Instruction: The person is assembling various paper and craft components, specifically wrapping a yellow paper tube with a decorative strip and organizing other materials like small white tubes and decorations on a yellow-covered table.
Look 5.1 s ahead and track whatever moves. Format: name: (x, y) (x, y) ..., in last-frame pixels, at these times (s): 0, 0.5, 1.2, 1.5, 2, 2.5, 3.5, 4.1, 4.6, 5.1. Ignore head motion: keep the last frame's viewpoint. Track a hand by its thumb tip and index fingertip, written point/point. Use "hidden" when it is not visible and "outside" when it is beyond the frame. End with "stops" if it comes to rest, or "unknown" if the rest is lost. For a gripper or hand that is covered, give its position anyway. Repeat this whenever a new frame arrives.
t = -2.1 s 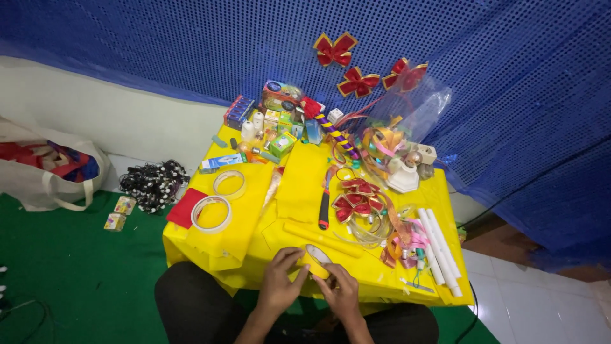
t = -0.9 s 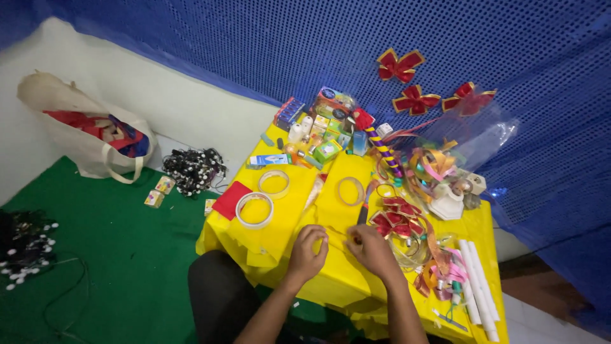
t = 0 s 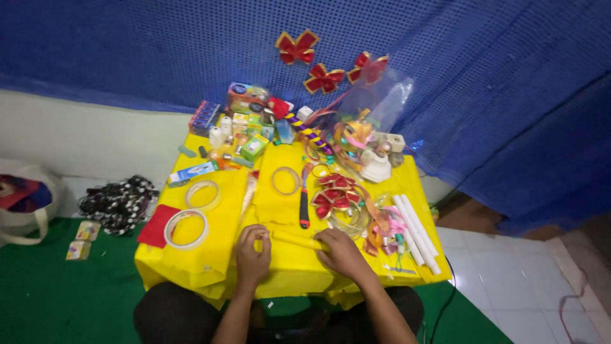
yellow paper tube: (297, 240) (313, 246) (313, 246) (313, 246) (313, 246) (313, 246) (313, 246) (308, 250) (293, 255) (297, 278)
orange ribbon strip: (370, 210) (373, 211) (371, 204) (371, 203) (370, 203) (378, 204) (376, 207) (351, 238) (339, 256) (342, 248)
left hand: (267, 237)/(267, 235) (267, 238)/(267, 235) (267, 238)/(267, 234) (266, 238)/(266, 235) (266, 239)/(266, 236) (266, 239)/(266, 236) (283, 249)/(282, 241) (306, 250)/(293, 238) (295, 261)/(285, 247) (300, 269)/(286, 256)
right hand: (320, 252)/(317, 240) (377, 214)/(378, 212) (365, 200)/(377, 215) (372, 210)/(376, 211) (372, 208)/(377, 210) (383, 205)/(383, 201) (395, 196)/(393, 183) (367, 217)/(364, 211) (354, 227)/(355, 210) (346, 235)/(353, 210)

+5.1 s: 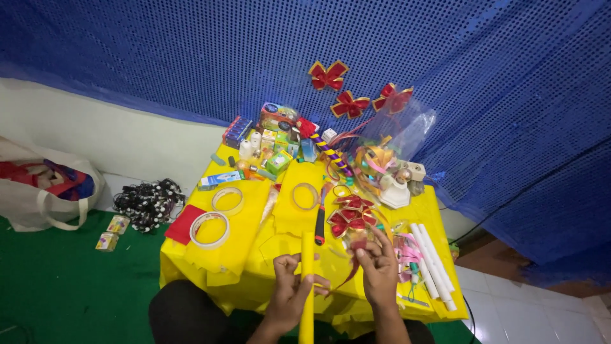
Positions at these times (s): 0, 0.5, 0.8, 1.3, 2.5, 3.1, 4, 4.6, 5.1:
yellow paper tube: (307, 287) (315, 289) (312, 290) (311, 288) (321, 272) (321, 251) (298, 285) (306, 284) (311, 271)
orange ribbon strip: (354, 263) (347, 268) (342, 274) (346, 281) (341, 281) (345, 285) (354, 256) (327, 276) (325, 285)
left hand: (312, 279)/(299, 264) (322, 285)/(313, 249) (323, 289)/(313, 254) (315, 280)/(307, 248) (322, 285)/(328, 264) (313, 283)/(308, 271) (307, 255)/(307, 245) (312, 260)/(317, 243) (313, 277)/(319, 249)
right hand: (359, 252)/(369, 229) (353, 258)/(357, 254) (351, 259)/(357, 256) (360, 264)/(360, 257) (347, 268)/(354, 243) (370, 259)/(375, 245) (350, 261)/(359, 251) (325, 265)/(322, 257) (334, 284)/(337, 284)

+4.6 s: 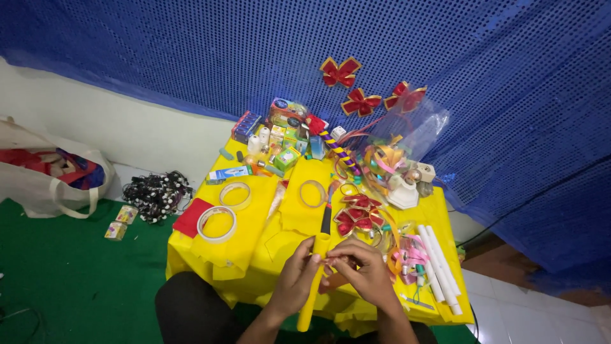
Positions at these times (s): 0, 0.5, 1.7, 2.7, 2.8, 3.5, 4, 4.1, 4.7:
yellow paper tube: (313, 282) (319, 268) (329, 263) (330, 264) (330, 265) (307, 281) stops
orange ribbon strip: (333, 274) (332, 284) (337, 290) (340, 281) (341, 281) (324, 265) (329, 253) stops
left hand: (319, 258)/(324, 240) (320, 275)/(326, 247) (326, 279)/(333, 248) (336, 269)/(338, 254) (336, 270)/(339, 255) (318, 240)/(327, 242) (309, 238)/(322, 239) (316, 247)/(320, 242) (319, 255)/(320, 238)
right hand: (332, 263)/(329, 255) (341, 282)/(344, 283) (340, 266)/(348, 265) (340, 265)/(344, 251) (340, 265)/(342, 249) (329, 256)/(332, 250) (336, 259)/(335, 263) (337, 261)/(337, 264) (346, 266)/(346, 266)

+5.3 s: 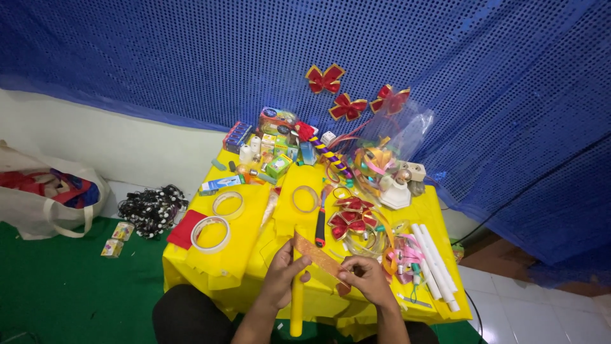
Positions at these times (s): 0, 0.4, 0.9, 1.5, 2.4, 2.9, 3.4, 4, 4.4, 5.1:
yellow paper tube: (298, 283) (299, 276) (304, 274) (306, 271) (307, 265) (307, 262) (312, 269) (313, 272) (311, 267) (307, 267)
orange ribbon strip: (321, 258) (322, 260) (325, 261) (323, 261) (301, 248) (302, 256) (305, 259) (307, 263) (304, 260) (300, 260)
left hand: (309, 261)/(308, 243) (306, 257)/(307, 248) (308, 259)/(312, 248) (308, 256)/(314, 247) (297, 249)/(302, 241) (301, 261)/(302, 244) (307, 267)/(306, 246) (308, 275)/(307, 251) stops
right hand: (339, 276)/(341, 272) (342, 275)/(343, 273) (341, 273)/(342, 271) (339, 273)/(340, 271) (335, 294)/(312, 295) (339, 292)/(330, 280) (351, 285)/(333, 282) (351, 286)/(334, 283) (341, 291)/(332, 281) (337, 293)/(332, 280)

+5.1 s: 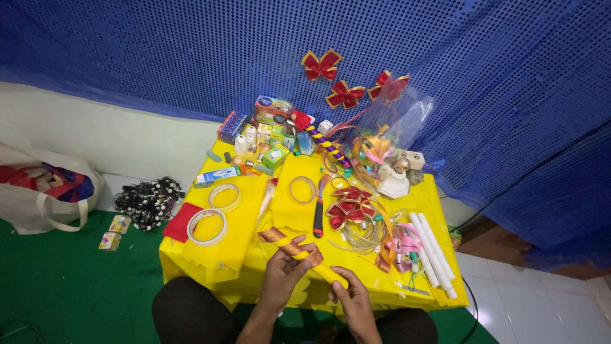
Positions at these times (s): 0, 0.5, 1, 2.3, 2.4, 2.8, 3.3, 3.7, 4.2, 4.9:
orange ribbon strip: (297, 251) (297, 253) (298, 251) (300, 257) (300, 258) (299, 262) (301, 264) (301, 266) (299, 260) (303, 246)
left hand: (309, 266)/(304, 241) (309, 269)/(306, 244) (312, 267)/(307, 242) (313, 270)/(310, 244) (314, 270)/(311, 245) (314, 276)/(309, 249) (319, 284)/(313, 252) (321, 291)/(313, 259) (321, 281)/(312, 254) (324, 265)/(314, 237)
right hand: (335, 283)/(329, 271) (345, 277)/(330, 273) (332, 284)/(329, 271) (326, 284)/(335, 262) (324, 284)/(331, 264) (333, 286)/(338, 270) (335, 293)/(344, 282) (334, 299)/(344, 290) (332, 294)/(339, 287) (327, 277)/(334, 267)

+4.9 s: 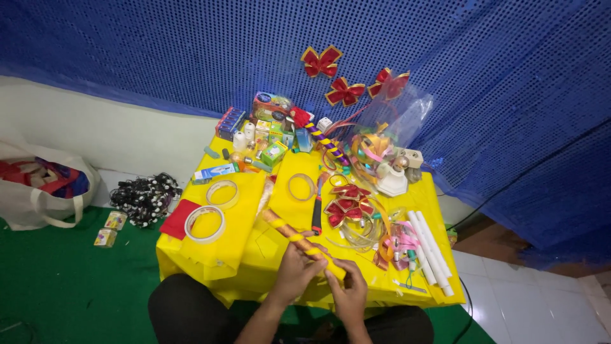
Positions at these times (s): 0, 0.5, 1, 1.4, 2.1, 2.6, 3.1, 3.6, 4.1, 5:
yellow paper tube: (305, 245) (296, 227) (299, 228) (308, 237) (305, 241) (308, 239) (312, 232) (310, 233) (310, 236) (303, 239)
orange ribbon strip: (302, 243) (295, 226) (298, 227) (307, 237) (304, 240) (307, 238) (311, 231) (309, 232) (309, 236) (302, 238)
left hand: (323, 263)/(313, 234) (307, 249)/(303, 219) (295, 234)/(299, 217) (271, 219)/(283, 211) (272, 220)/(280, 219) (273, 223)/(284, 215) (279, 227)/(285, 216) (285, 228)/(286, 217) stops
right hand: (326, 274)/(333, 264) (314, 256)/(316, 250) (323, 257)/(322, 248) (329, 260)/(329, 251) (329, 264)/(328, 254) (335, 262)/(326, 250) (324, 252)/(325, 242) (327, 249)/(322, 243) (329, 250)/(324, 242) (320, 258)/(321, 246)

